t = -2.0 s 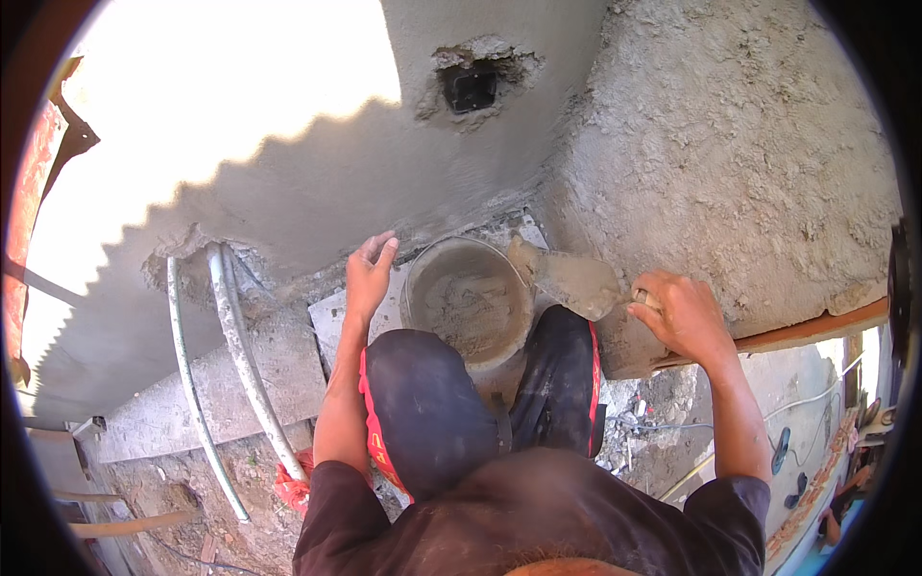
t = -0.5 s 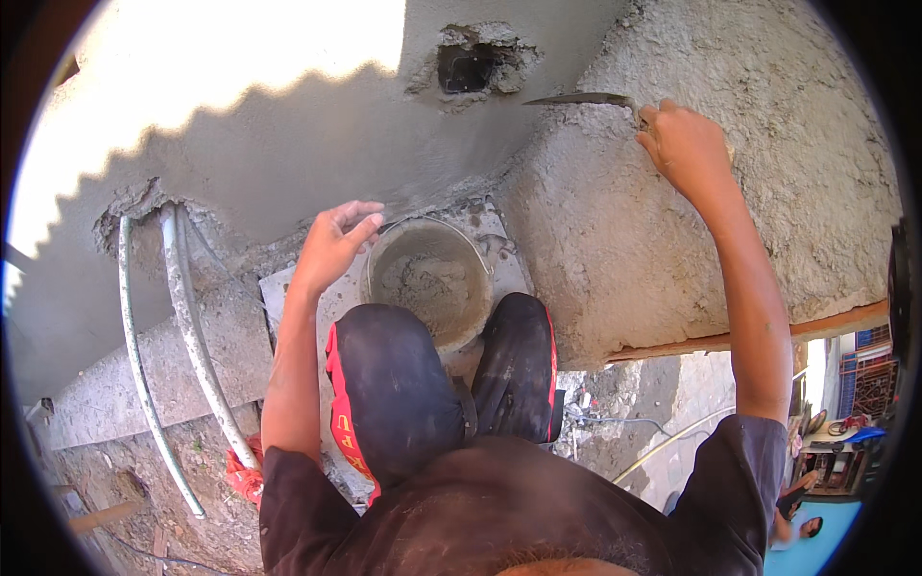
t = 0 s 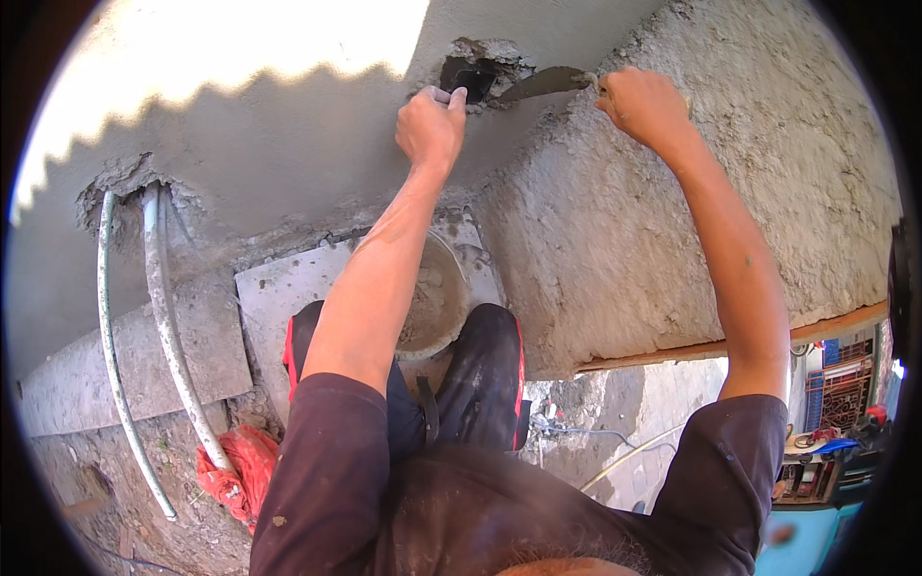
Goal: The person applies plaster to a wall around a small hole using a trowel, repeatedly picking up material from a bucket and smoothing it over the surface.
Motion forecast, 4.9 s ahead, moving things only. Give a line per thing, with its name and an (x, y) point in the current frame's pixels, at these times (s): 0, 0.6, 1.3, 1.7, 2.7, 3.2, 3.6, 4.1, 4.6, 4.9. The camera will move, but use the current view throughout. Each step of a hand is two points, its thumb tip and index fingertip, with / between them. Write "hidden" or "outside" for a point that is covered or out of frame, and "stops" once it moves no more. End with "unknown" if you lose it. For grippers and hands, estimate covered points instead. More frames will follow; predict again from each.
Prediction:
trowel with wooden handle: (562, 81) (572, 63) (452, 140) (469, 173) (426, 300) (432, 311) stops
left hand: (463, 92)/(448, 104) (457, 85)/(440, 99) (362, 314)/(350, 293) (377, 302)/(366, 281) (375, 324)/(366, 302) (341, 271)/(333, 276) (352, 256)/(340, 261) (374, 273)/(362, 278) (391, 285)/(390, 292) (399, 284)/(397, 292)
right hand: (602, 102)/(617, 95) (614, 104)/(630, 105) (456, 174)/(451, 183) (480, 211)/(482, 222) (469, 320)/(468, 310) (515, 479)/(512, 481) (509, 470)/(508, 473) (505, 456)/(511, 465) stops

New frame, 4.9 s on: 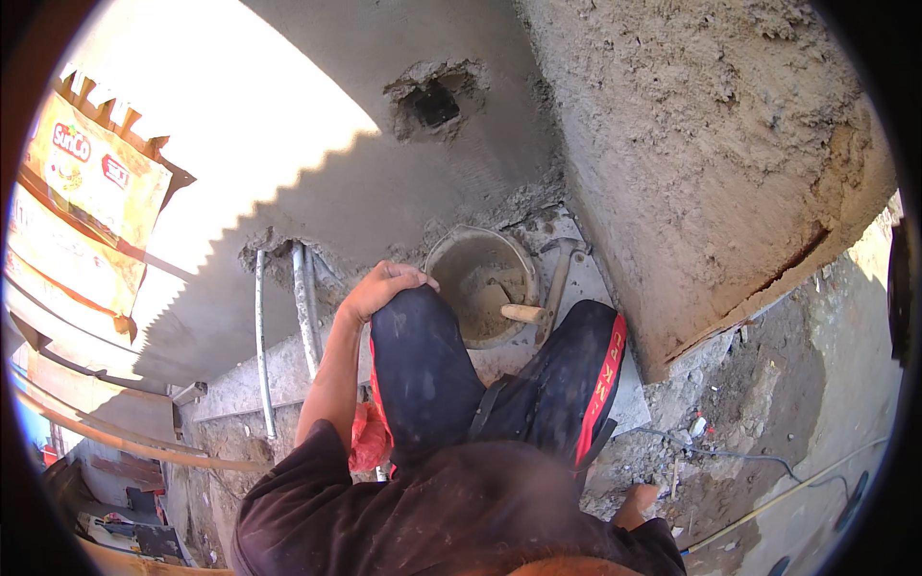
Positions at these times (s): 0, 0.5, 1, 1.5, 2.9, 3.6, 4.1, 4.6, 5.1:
small white stone: hidden hidden (626, 351) (409, 253) (458, 92) (455, 91) stops
handful of small grey stones: hidden hidden (619, 361) (398, 276) hidden hidden hidden hidden hidden
left hand: (419, 280)/(430, 287) (408, 286)/(421, 294) (400, 262)/(420, 260) (391, 239)/(419, 255) (429, 117)/(422, 119) (432, 116)/(425, 119) (433, 114)/(426, 116) (430, 118)/(422, 119) (408, 107)/(401, 110)
right hand: (642, 485)/(647, 485) (635, 475)/(638, 479) (617, 365)/(631, 341) (425, 259)/(422, 242) (475, 99)/(478, 95) (474, 94)/(479, 95) (468, 87)/(483, 91) (487, 88)/(498, 92) (526, 314)/(533, 307)

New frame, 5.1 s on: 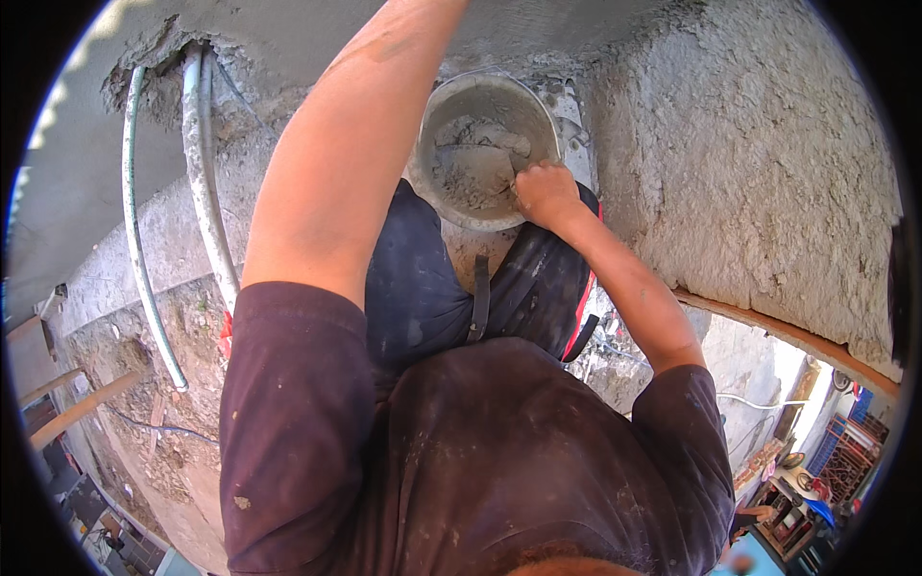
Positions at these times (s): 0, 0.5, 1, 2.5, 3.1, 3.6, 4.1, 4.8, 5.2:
trowel with wooden handle: (490, 170) (496, 136) (484, 180) (657, 93) (601, 139) (558, 127) (571, 120) (591, 112) (655, 97)
handful of small grey stones: hidden (420, 97) (418, 119) (336, 89) hidden hidden hidden hidden hidden
left hand: outside (443, 101)/(428, 88) (447, 119)/(427, 106) (378, 61)/(393, 84) (413, 132)/(393, 154) unknown
right hand: (524, 192)/(530, 185) (543, 176)/(543, 171) (530, 210)/(537, 205) (644, 142)/(631, 146) (589, 168)/(595, 179) (553, 144)/(546, 158) (577, 137)/(575, 156) (577, 146)/(574, 152) (595, 129)/(582, 115)

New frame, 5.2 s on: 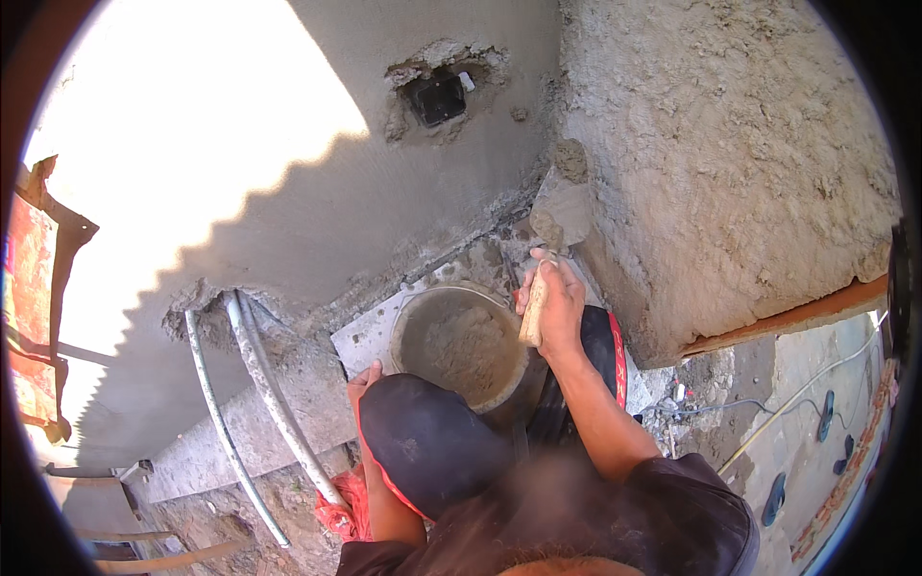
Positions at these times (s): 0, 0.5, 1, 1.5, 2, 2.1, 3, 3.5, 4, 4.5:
trowel with wooden handle: (560, 216) (691, 274) (540, 198) (522, 110) (500, 28) (501, 13) (520, 158) (509, 122) (500, 132) (502, 106)
right hand: (544, 262)/(533, 253) (590, 259)/(618, 245) (545, 252)/(554, 237) (581, 116)/(594, 103) (549, 7)/outside outside (497, 180)/(481, 188) (507, 170)/(507, 175) (513, 171)/(521, 167) (519, 146)/(529, 146)

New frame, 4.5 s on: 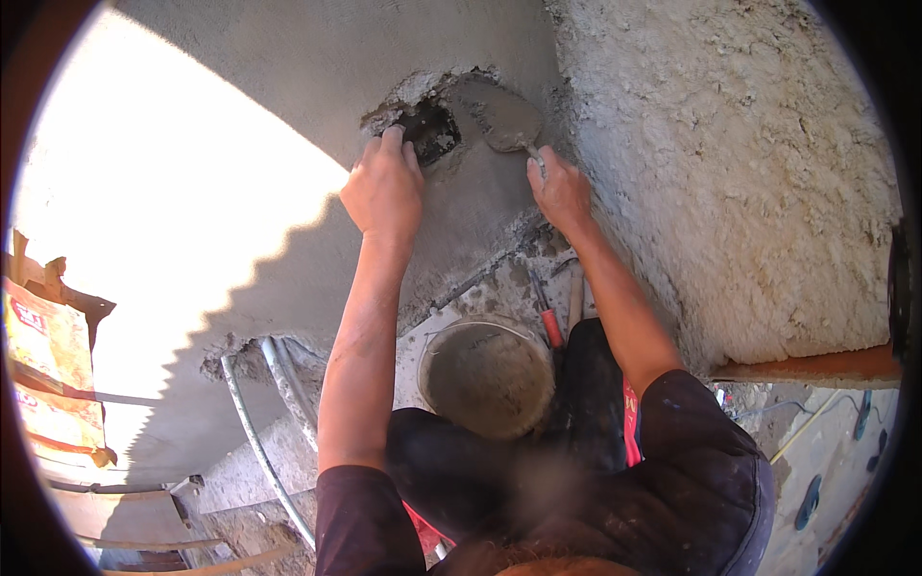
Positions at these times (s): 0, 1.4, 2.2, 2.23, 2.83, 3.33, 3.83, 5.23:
trowel with wooden handle: (507, 122) (485, 240) (511, 373) (518, 385) (517, 386) (507, 396) (481, 371) (425, 201)
plaster bucket: (487, 377) (487, 377) (480, 381) (476, 382) (484, 371) (484, 365) (462, 375) (455, 392)
handful of small grey stones: hidden (347, 314) hidden hidden hidden hidden hidden (350, 428)
left hand: (404, 147)/(395, 138) (375, 284)/(362, 273) (451, 370)/(449, 367) (449, 371)/(448, 367) (449, 357)/(449, 353) (450, 358)/(447, 352) (400, 378)/(408, 376) (372, 404)/(372, 397)
right hand: (530, 164)/(542, 162) (514, 281)/(520, 267) (558, 388)/(561, 377) (563, 391)/(567, 380) (561, 416)/(565, 400) (547, 412)/(555, 402) (514, 423)/(508, 425) (440, 263)/(451, 247)

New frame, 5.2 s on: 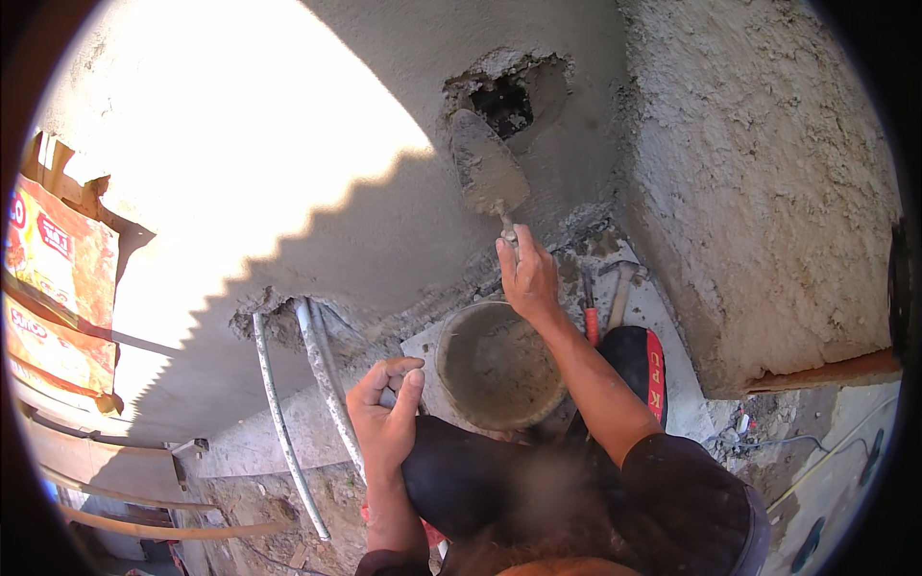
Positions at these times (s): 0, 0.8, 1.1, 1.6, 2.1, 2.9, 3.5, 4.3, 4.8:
trowel with wooden handle: (493, 179) (523, 227) (468, 183) (477, 181) (477, 182) (486, 227) (430, 202) (493, 212) (482, 207)
left hand: (417, 370)/(417, 364) (428, 369)/(426, 364) (429, 368)/(428, 365) (431, 367)/(428, 365) (435, 362)/(433, 361) (441, 364)/(440, 363) (367, 363)/(383, 366) (402, 351)/(413, 353) (395, 361)/(412, 363)
right hand: (501, 242)/(513, 228) (531, 274)/(535, 272) (472, 235)/(469, 251) (488, 227)/(491, 253) (493, 227)/(495, 255) (492, 261)/(474, 281) (451, 238)/(426, 267) (505, 255)/(510, 277) (497, 250)/(502, 277)

